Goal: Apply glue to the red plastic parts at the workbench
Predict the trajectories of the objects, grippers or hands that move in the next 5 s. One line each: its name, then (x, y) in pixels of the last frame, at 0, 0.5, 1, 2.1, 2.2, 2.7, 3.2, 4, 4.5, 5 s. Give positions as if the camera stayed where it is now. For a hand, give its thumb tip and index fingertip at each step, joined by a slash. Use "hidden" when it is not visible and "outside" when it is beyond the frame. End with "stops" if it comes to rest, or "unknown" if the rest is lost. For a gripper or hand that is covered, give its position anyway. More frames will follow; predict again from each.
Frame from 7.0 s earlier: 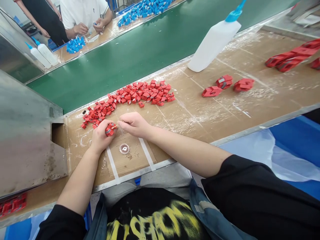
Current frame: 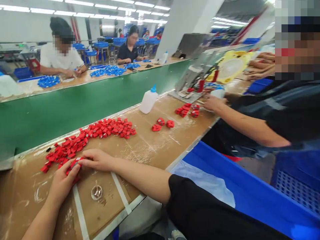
red plastic housing: (75, 164) (84, 167) (79, 161) (84, 166) (84, 166) (81, 163) (83, 162) (79, 162) (87, 159) (94, 156)
red plastic housing: hidden (73, 175) (76, 178) (79, 182) (79, 182) (72, 172) (73, 172) hidden hidden hidden
left hand: (80, 162)/(81, 159) (82, 172)/(86, 167) (76, 159)/(83, 168) (81, 167)/(82, 175) (80, 167)/(82, 175) (86, 169)/(82, 162) (86, 171)/(80, 153) (86, 171)/(83, 163) unknown
right hand: (79, 162)/(87, 163) (82, 176)/(90, 167) (78, 174)/(74, 158) (80, 180)/(77, 166) (79, 179)/(78, 166) (80, 170)/(76, 154) (80, 175)/(78, 163) (76, 173)/(78, 163) unknown

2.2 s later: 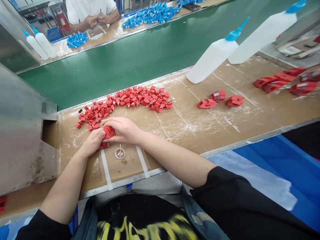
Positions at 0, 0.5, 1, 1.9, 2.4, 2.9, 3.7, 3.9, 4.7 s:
red plastic housing: (109, 131) (106, 128) (109, 127) (104, 127) (111, 125) (117, 123) (205, 102) stops
red plastic housing: (104, 143) (98, 134) (99, 134) hidden hidden hidden (97, 126) (105, 125) (112, 131)
thin glue applicator stick: (121, 149) (121, 149) (121, 149) (121, 149) (121, 149) (121, 149) hidden hidden (119, 141)
left hand: (105, 131)/(107, 139) (110, 134)/(107, 128) (110, 136)/(105, 119) (110, 135)/(108, 129) unknown
right hand: (104, 141)/(103, 130) (106, 133)/(101, 119) (105, 138)/(103, 127) (102, 135)/(104, 127) unknown

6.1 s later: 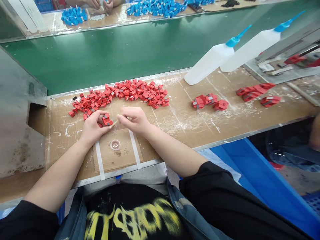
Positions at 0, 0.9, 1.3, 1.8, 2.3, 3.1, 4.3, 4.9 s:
red plastic housing: (106, 120) (86, 113) (102, 122) (99, 125) (102, 121) (114, 111) (190, 108) (190, 108)
red plastic housing: (101, 122) (86, 117) (100, 123) (100, 125) (101, 127) (91, 128) (99, 118) (107, 122)
thin glue applicator stick: (114, 123) (112, 141) (112, 141) (112, 141) (112, 141) (112, 141) (113, 144) (115, 130)
left hand: (113, 125)/(107, 114) (99, 114)/(91, 104) (113, 125)/(107, 114) (111, 127)/(109, 116) (113, 130)/(110, 108) (91, 114)/(97, 104) (109, 121)/(105, 115) (115, 129)/(112, 116)
right hand: (116, 119)/(126, 125) (107, 114)/(108, 112) (108, 116)/(108, 113) (104, 123)/(107, 118) (103, 126)/(103, 118) (114, 116)/(114, 107) (108, 141)/(120, 137) (113, 122)/(126, 126)

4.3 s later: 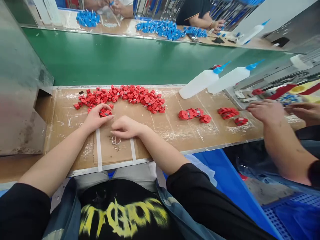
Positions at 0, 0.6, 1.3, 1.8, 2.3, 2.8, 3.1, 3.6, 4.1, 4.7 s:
red plastic housing: (105, 113) (108, 118) (110, 119) (108, 118) (98, 108) (101, 108) (106, 111) (108, 113) (108, 115) (109, 108)
thin glue applicator stick: (115, 137) (119, 124) (116, 115) (118, 118) (115, 137) stops
left hand: (114, 116)/(110, 110) (117, 125)/(116, 112) (118, 125)/(116, 114) (118, 122)/(116, 110) (109, 108)/(101, 97) (111, 113)/(105, 103) (111, 117)/(108, 107) (114, 118)/(110, 109) (114, 119)/(113, 111) (113, 112)/(112, 103)
right hand: (111, 134)/(122, 132) (121, 116)/(129, 122) (118, 109)/(125, 117) (120, 113)/(127, 120) (110, 108)/(113, 105) (112, 107)/(113, 107) (114, 112)/(113, 110) (113, 114)/(108, 110) (113, 114)/(107, 109) (114, 111)/(116, 108)

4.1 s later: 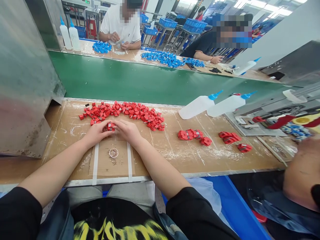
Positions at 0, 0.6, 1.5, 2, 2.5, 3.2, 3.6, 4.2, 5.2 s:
red plastic housing: (110, 127) (111, 120) (107, 126) (134, 133) (181, 141) stops
thin glue applicator stick: (114, 149) (114, 149) (114, 149) (114, 149) (114, 149) (114, 149) (114, 149) (112, 145) (119, 126)
row of red plastic housings: hidden hidden outside outside outside (54, 165) (55, 164) (73, 129) (80, 134)
left hand: (115, 132)/(115, 124) (114, 125)/(114, 116) (115, 123)/(115, 120) (89, 155)/(89, 142) outside (55, 177)/(49, 158) (56, 173)/(53, 160) (57, 114)/(82, 123) (114, 136)/(110, 123)
right hand: (114, 127)/(109, 122) (115, 124)/(117, 121) (113, 132)/(111, 117) (127, 149)/(126, 135) (129, 162)/(127, 157) (65, 171)/(60, 161) (67, 159)/(60, 151) (107, 139)/(118, 140) (132, 120)/(134, 131)

